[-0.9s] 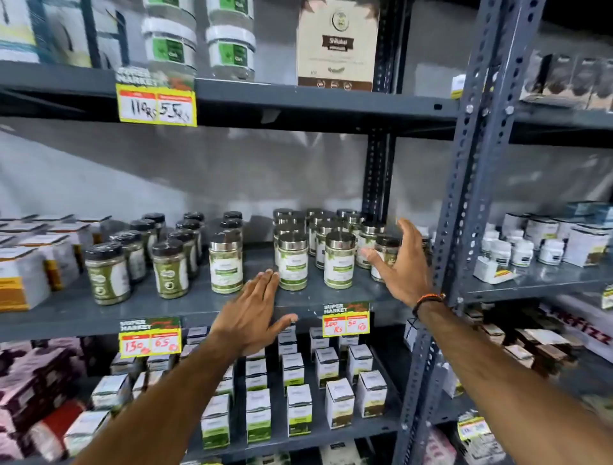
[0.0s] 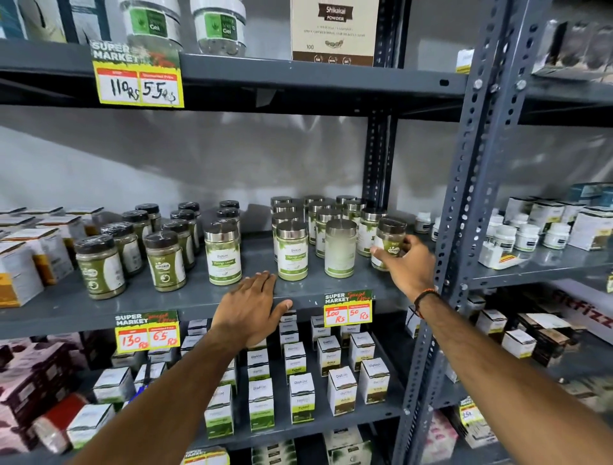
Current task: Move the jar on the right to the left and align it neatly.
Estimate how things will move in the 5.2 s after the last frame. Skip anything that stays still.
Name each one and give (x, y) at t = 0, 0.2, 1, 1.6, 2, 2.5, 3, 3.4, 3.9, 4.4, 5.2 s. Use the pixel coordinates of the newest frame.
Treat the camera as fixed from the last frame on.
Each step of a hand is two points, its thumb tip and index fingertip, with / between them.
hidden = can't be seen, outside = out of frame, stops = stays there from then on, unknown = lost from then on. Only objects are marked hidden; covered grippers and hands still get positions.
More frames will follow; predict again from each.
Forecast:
green-label jar with dark lid: (388, 244) (375, 244) (184, 267) stops
white-label jar with silver lid: (223, 253) (223, 253) (223, 253) (223, 253) (223, 253) (223, 253) (223, 253) (221, 252) (276, 233) (399, 238) (395, 251)
left hand: (289, 299)/(271, 273) (273, 299)/(258, 266) (76, 312)/(57, 281) (80, 316)/(69, 290) (80, 317)/(71, 290) (79, 317)/(71, 288) (79, 316)/(70, 290) (76, 317)/(66, 288) (115, 285)/(86, 242) (288, 278)/(257, 242) (291, 295)/(267, 275)
right hand: (373, 250)/(390, 241) (357, 248)/(382, 235) (156, 278)/(193, 260) (166, 298)/(196, 268) (172, 301)/(193, 276) (172, 301)/(197, 278) (207, 276)/(233, 221) (211, 275)/(232, 224) (264, 259)/(291, 200) (390, 262)/(414, 207) (382, 279)/(418, 243)

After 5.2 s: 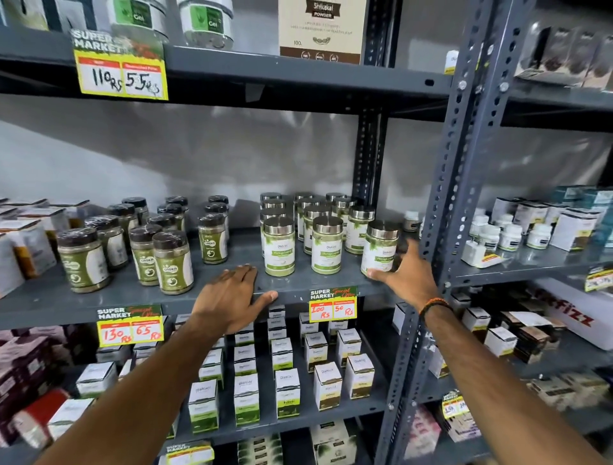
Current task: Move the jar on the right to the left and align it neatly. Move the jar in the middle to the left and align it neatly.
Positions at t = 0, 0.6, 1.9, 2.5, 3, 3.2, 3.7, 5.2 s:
green-label jar with dark lid: (173, 262) (173, 262) (173, 262) (173, 262) (173, 262) (173, 261) (207, 254) (213, 251)
left hand: (275, 291)/(253, 271) (274, 290)/(252, 266) (275, 296)/(253, 260) (80, 253)/(59, 211) (57, 305)/(41, 278) (62, 307)/(50, 283) stops
right hand: (367, 276)/(403, 241) (361, 267)/(377, 257) (361, 269)/(381, 256) (196, 255)/(227, 228) (150, 289)/(186, 256) (147, 287)/(175, 266) (186, 276)/(212, 259) (190, 281)/(210, 271)

